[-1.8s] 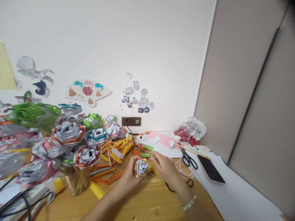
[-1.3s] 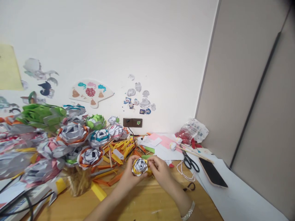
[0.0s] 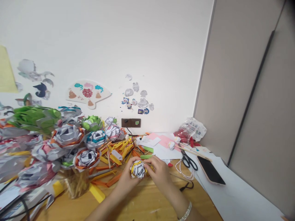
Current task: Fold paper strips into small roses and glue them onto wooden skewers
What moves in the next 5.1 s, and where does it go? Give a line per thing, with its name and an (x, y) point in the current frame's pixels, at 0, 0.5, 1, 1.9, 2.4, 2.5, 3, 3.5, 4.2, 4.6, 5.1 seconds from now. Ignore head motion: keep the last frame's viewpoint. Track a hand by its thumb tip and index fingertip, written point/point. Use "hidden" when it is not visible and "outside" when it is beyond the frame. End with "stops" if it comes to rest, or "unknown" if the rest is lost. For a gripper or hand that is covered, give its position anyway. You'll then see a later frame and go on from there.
right hand: (145, 164)/(144, 165) (148, 166)/(142, 165) (146, 166)/(144, 167) (146, 165)/(145, 161) (147, 164)/(144, 165) (147, 165)/(144, 166) (149, 163)/(145, 159) (147, 164)/(143, 161) (146, 164)/(145, 166) (147, 167)/(142, 164) (148, 168)/(143, 165)

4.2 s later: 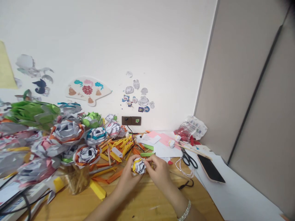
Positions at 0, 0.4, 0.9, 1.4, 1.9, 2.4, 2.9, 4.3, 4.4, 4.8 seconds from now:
white and yellow paper rose: (139, 166) (139, 167) (138, 166) (140, 166) (140, 167) (140, 167) (140, 167) (144, 175) stops
wooden skewer: hidden hidden hidden (177, 178) (181, 174) (179, 172) (178, 171) hidden hidden (176, 167)
left hand: (143, 170)/(140, 158) (141, 171)/(141, 159) (141, 171)/(141, 158) (140, 171)/(142, 159) (140, 172)/(143, 159) (141, 171)/(142, 160) (142, 171)/(141, 160) (145, 180)/(151, 164) stops
right hand: (147, 161)/(145, 164) (148, 165)/(143, 162) (148, 165)/(143, 162) (149, 162)/(147, 164) (148, 161)/(148, 164) (148, 163)/(146, 164) (148, 162)/(148, 167) (148, 166)/(148, 165) (147, 168)/(146, 167) (148, 166)/(145, 168)

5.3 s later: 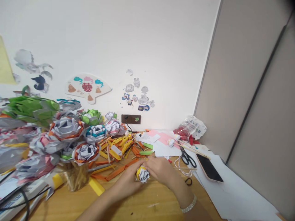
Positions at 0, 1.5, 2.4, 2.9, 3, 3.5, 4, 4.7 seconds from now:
white and yellow paper rose: (143, 174) (143, 175) (142, 171) (142, 173) (141, 173) (142, 169) (134, 159) (139, 162)
wooden skewer: (175, 169) (176, 169) (171, 159) (173, 162) (173, 162) hidden hidden hidden
left hand: (144, 180)/(150, 165) (144, 182)/(152, 159) (141, 179)/(146, 157) (144, 180)/(148, 158) (144, 180)/(148, 158) (145, 178)/(148, 159) (139, 163)/(132, 152) (143, 169)/(139, 157)
right hand: (146, 167)/(145, 168) (147, 165)/(146, 167) (145, 166)/(146, 167) (146, 167)/(146, 171) (146, 168)/(146, 171) (148, 160)/(146, 156) (147, 164)/(145, 161) (149, 165)/(144, 160)

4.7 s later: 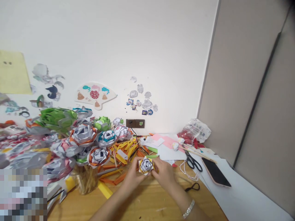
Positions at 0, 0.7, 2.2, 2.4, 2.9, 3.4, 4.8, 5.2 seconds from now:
white and yellow paper rose: (146, 165) hidden (139, 161) (137, 158) (134, 155) (130, 154) (136, 157) (136, 158)
wooden skewer: hidden (167, 168) (169, 172) (175, 167) (185, 173) (181, 173) stops
yellow hot glue gun: (155, 170) (155, 170) (155, 170) (155, 170) (155, 170) (158, 162) (152, 166) (153, 164)
right hand: (155, 168)/(150, 163) (155, 162)/(150, 156) (151, 166)/(146, 166) (155, 163)/(150, 163) (162, 166)/(163, 164) (162, 166)/(160, 162) (150, 168)/(152, 171) (150, 167)/(151, 167)

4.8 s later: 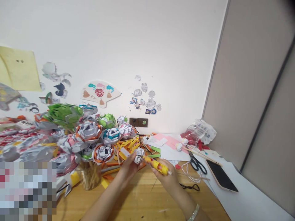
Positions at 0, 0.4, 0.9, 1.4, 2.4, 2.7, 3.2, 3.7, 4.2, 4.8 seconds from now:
yellow hot glue gun: (158, 166) (158, 164) (158, 164) (158, 164) (155, 169) (156, 168) (156, 167) (162, 159) (162, 164) (156, 175)
right hand: (153, 167)/(156, 170) (153, 166)/(154, 167) (154, 165)/(156, 168) (154, 165)/(158, 170) (152, 170)/(157, 172) (153, 168)/(160, 173) (154, 168)/(161, 173) (166, 159)/(167, 162) (165, 167)/(165, 164) (183, 163)/(182, 165)

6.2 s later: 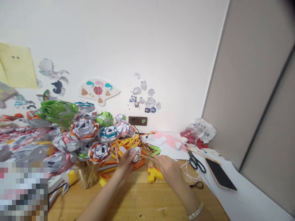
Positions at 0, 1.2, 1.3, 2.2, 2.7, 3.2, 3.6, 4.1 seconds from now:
white and yellow paper rose: (136, 154) (140, 155) (140, 155) (159, 139) (138, 152) stops
wooden skewer: (159, 161) (161, 162) (161, 163) (168, 164) (162, 161) (163, 161) (168, 160) (168, 161)
left hand: (137, 151)/(136, 150) (145, 160)/(141, 147) (145, 161)/(141, 148) (144, 159)/(144, 152) (143, 158)/(141, 150) unknown
right hand: (158, 161)/(154, 158) (157, 159)/(153, 160) (157, 159)/(153, 161) (163, 152)/(157, 154) (155, 160)/(151, 157) (155, 161)/(150, 160) (156, 161)/(152, 163) (155, 162)/(152, 165)

